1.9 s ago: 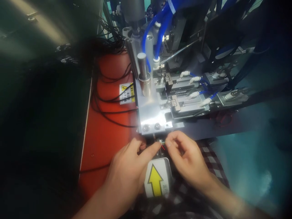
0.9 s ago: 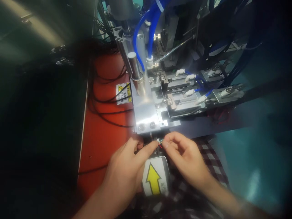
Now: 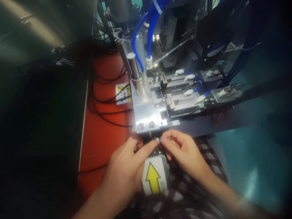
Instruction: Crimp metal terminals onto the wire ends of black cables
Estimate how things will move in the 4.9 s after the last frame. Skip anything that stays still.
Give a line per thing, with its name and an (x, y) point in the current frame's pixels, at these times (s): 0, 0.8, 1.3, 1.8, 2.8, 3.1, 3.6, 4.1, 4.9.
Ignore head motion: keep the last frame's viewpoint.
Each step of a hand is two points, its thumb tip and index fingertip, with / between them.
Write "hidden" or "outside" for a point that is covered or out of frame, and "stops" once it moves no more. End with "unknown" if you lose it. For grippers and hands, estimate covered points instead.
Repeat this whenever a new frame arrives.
right hand: (161, 138)/(163, 145) (164, 145)/(164, 152) (166, 142)/(166, 149) (167, 138)/(166, 142) (159, 139)/(160, 142) (158, 136)/(163, 145) (163, 140)/(162, 143) (160, 136)/(166, 146) (163, 136)/(165, 146)

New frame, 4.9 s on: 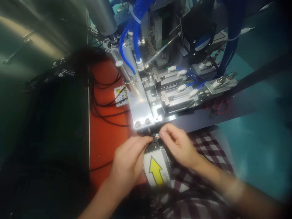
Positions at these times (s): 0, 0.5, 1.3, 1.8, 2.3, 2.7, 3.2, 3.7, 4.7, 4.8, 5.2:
black cable: (101, 167) (97, 168) (98, 168) (96, 169) (97, 168) (99, 167) (95, 170) (114, 161) (120, 158) (123, 155) (124, 156)
left hand: (143, 146)/(152, 141) (138, 146)/(150, 140) (138, 147)/(147, 143) (136, 145)/(145, 143) (135, 145)/(143, 145) (135, 145)/(143, 145) (135, 146)/(143, 145) (112, 158)/(116, 156) (109, 174)/(121, 157) (112, 172)/(121, 156) (125, 164)/(121, 155)
right hand: (162, 132)/(164, 140) (161, 132)/(164, 140) (161, 132)/(164, 141) (161, 130)/(166, 141) (163, 134)/(166, 140) (162, 136)/(165, 142) (159, 133)/(164, 141) (159, 137)/(166, 143) (176, 137)/(173, 142) (185, 140)/(181, 145) (193, 174)/(198, 178)

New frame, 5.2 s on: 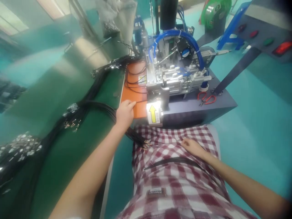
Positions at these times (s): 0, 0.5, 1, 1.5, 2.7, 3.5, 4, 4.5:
black cable: (137, 102) (135, 100) (135, 96) (136, 96) (130, 97) stops
black cable: hidden hidden hidden hidden hidden hidden (138, 107) (144, 115)
left hand: (137, 107)/(135, 104) (130, 104)/(135, 99) (131, 98)/(135, 94) (131, 98)/(136, 94) (132, 108)/(136, 108) (140, 119)/(139, 121) (134, 106)/(134, 108) (86, 98)/(86, 98)
right hand: (179, 143)/(182, 146) (182, 142)/(184, 145) (181, 141)/(183, 145) (180, 140)/(182, 144) (146, 142)/(147, 140) (164, 130)/(164, 132) (152, 105)/(152, 106) (153, 110)/(153, 115)

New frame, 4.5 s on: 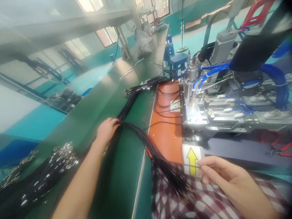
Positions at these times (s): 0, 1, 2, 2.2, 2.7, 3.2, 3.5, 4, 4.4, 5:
black cable: (185, 165) hidden (207, 165) (200, 158) (204, 156) (194, 142) (191, 141) stops
bundle of black cables: (137, 131) (151, 130) (145, 123) stops
left hand: (119, 123)/(119, 121) (151, 132)/(156, 131) (200, 170)/(216, 169) (193, 161)/(199, 163) (206, 159)/(205, 163) (200, 144)/(200, 150) (196, 142)/(196, 146) (196, 141)/(195, 145) (198, 145)/(198, 145) (197, 144)/(196, 147)
right hand: (201, 166)/(198, 169) (197, 216)/(191, 207) (215, 177)/(210, 164) (221, 164)/(216, 160) (215, 160)/(210, 156) (207, 143)/(206, 150) (205, 143)/(203, 145) (198, 144)/(201, 149) (199, 147)/(202, 152) (202, 144)/(203, 147)

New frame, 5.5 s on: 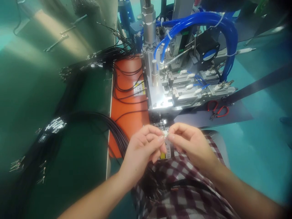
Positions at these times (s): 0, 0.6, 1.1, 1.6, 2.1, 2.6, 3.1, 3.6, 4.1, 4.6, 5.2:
black cable: (157, 136) (158, 136) (160, 140) (155, 134) (154, 134) (154, 134) (157, 131) (125, 125) (125, 124) (124, 124) (126, 118)
left hand: (164, 136)/(162, 138) (164, 137)/(163, 139) (167, 142)/(164, 144) (161, 133)/(159, 138) (158, 133)/(157, 135) (161, 134)/(159, 140) (165, 132)/(162, 139) (162, 127)/(159, 131) (165, 126)/(162, 130) (166, 126)/(162, 131) (156, 124)/(160, 125)
right hand: (167, 136)/(171, 140) (166, 137)/(168, 141) (171, 135)/(169, 140) (164, 136)/(165, 138) (162, 134)/(165, 140) (165, 134)/(168, 140) (165, 130)/(166, 135) (167, 124)/(166, 127) (167, 121)/(168, 128) (165, 124)/(166, 130) (168, 118)/(172, 124)

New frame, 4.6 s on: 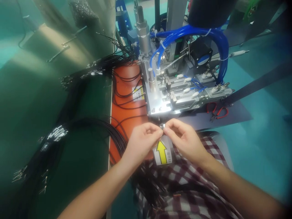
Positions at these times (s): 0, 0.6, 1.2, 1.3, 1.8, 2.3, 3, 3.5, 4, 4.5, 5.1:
black cable: (124, 130) (126, 124) stops
left hand: (165, 131)/(162, 136) (156, 129)/(160, 130) (155, 129)/(162, 127) (155, 129)/(161, 127) (154, 131)/(161, 126) stops
right hand: (165, 129)/(166, 134) (167, 122)/(171, 128) stops

